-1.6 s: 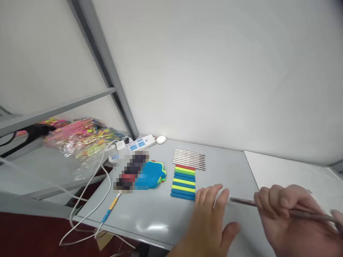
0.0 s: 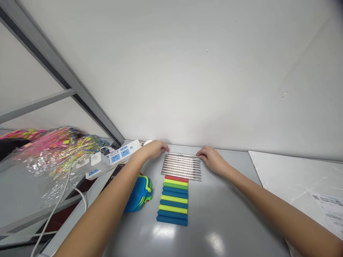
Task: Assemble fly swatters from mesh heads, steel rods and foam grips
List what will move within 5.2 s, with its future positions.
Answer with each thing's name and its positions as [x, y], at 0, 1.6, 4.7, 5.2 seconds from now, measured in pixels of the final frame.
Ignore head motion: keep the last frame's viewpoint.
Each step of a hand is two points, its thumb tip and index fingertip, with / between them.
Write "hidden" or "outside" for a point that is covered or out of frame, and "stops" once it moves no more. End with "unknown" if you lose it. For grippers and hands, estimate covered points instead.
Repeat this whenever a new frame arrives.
left hand: [164, 150]/[168, 152] outside [166, 153]/[165, 148] outside
right hand: [201, 155]/[196, 157] [214, 167]/[215, 157] unknown

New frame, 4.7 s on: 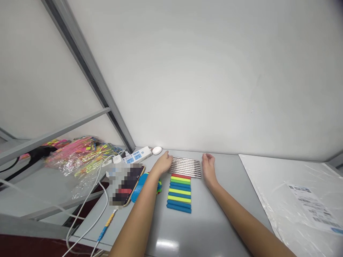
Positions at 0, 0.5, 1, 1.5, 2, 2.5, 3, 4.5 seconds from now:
blue foam grip: [178, 208] [178, 208] [178, 208] [178, 208] [178, 208] [178, 208] [178, 208] [181, 218]
left hand: [173, 154]/[172, 151] [200, 243]/[214, 227] [170, 228]/[165, 206] [170, 232]/[169, 209] [169, 229]/[168, 207] [170, 230]/[172, 209] [169, 232]/[171, 211] [172, 218]/[176, 210]

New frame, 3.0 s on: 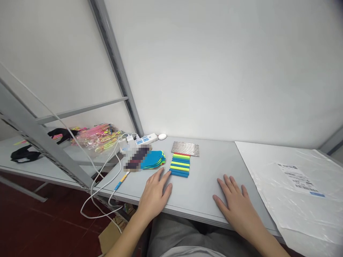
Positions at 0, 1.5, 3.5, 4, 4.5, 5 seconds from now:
telescopic steel rod: [186, 143] [186, 143] [191, 130] [216, 163] [222, 163] [220, 165]
blue foam grip: [179, 175] [179, 179] [173, 178] [200, 181] [206, 185] [206, 185]
left hand: [169, 184]/[171, 172] [172, 177]/[175, 171] [172, 177]/[174, 176] [202, 177]/[205, 187] [208, 184]/[210, 178] [210, 184]/[211, 177]

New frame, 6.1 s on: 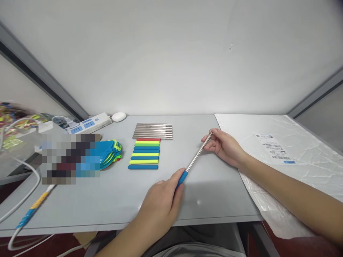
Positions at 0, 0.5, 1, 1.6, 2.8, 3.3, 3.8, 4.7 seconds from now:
blue mesh swatter head: [96, 156] [96, 156] [96, 156] [96, 156] [93, 165] [83, 168] [163, 121] [201, 123]
telescopic steel rod: [197, 155] [193, 160] [191, 171] [158, 189] [59, 192] [68, 149] [192, 132] [189, 149]
blue foam grip: [178, 183] [178, 182] [166, 192] [133, 203] hidden hidden [181, 150] [184, 161]
left hand: [182, 187]/[184, 171] [181, 184]/[183, 168] [161, 177]/[164, 162] [85, 176]/[135, 179] [53, 201]/[75, 207] [61, 158]/[93, 165] [188, 148]/[192, 160] [190, 155]/[194, 163]
right hand: [213, 130]/[210, 134] [206, 137]/[204, 142] [199, 163]/[201, 165] [179, 179]/[180, 186] [104, 171]/[92, 164] [96, 183]/[84, 183] [171, 126]/[173, 124] [204, 129]/[204, 137]

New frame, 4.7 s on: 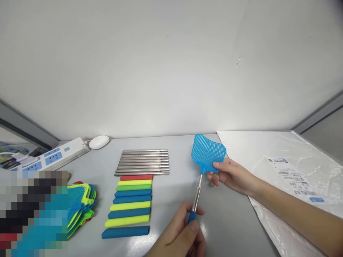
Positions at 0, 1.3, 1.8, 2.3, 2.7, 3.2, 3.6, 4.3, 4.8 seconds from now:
blue mesh swatter head: [208, 153] [221, 165] [217, 168] [225, 170] [226, 167] [223, 161] [222, 157] [222, 172] [217, 170]
telescopic steel rod: [197, 198] [199, 211] [197, 217] [199, 220] [200, 218] [193, 225] [192, 224] [196, 222] [195, 226]
blue foam grip: [191, 221] hidden outside outside outside outside outside outside outside
left hand: [201, 218]/[205, 218] [199, 219]/[206, 231] [200, 218]/[208, 235] [201, 221]/[202, 249] [198, 214]/[201, 248] [192, 207]/[183, 253] [191, 206]/[203, 238] [195, 208]/[198, 242] [197, 205]/[211, 227]
right hand: [214, 164]/[215, 176] [215, 173]/[228, 190] [212, 182]/[226, 195] [213, 196]/[221, 198] [218, 191]/[219, 196] [216, 178]/[220, 186] [214, 177]/[220, 187] [212, 196]/[224, 212] [206, 197]/[211, 209]

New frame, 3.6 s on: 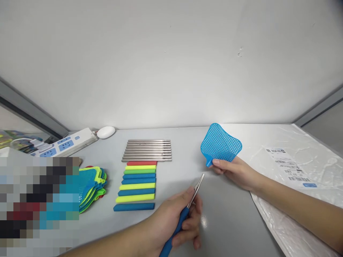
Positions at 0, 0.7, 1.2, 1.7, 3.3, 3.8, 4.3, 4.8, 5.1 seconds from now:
blue mesh swatter head: [220, 144] [220, 157] [216, 154] [225, 154] [237, 158] [242, 140] [249, 141] [253, 127] [270, 131]
telescopic steel rod: [192, 199] [195, 197] [195, 200] [207, 203] [205, 204] [213, 183] [216, 181] [215, 175] [220, 181]
blue foam grip: [174, 234] [176, 235] [179, 237] [197, 245] [188, 235] [186, 234] [185, 234] [179, 233] [179, 237]
left hand: [191, 185]/[201, 209] [195, 186]/[196, 212] [197, 184]/[208, 201] [210, 179]/[218, 197] [217, 183]/[226, 190] [210, 184]/[213, 203] [212, 182]/[212, 203] [209, 179]/[210, 201] [220, 186]/[215, 206]
right hand: [212, 161]/[218, 170] [210, 176]/[220, 190] [204, 177]/[209, 188] [208, 173]/[218, 192] [212, 172]/[218, 190] [219, 150]/[231, 162] [213, 171]/[229, 184] [222, 146]/[238, 160] [210, 175]/[224, 188]

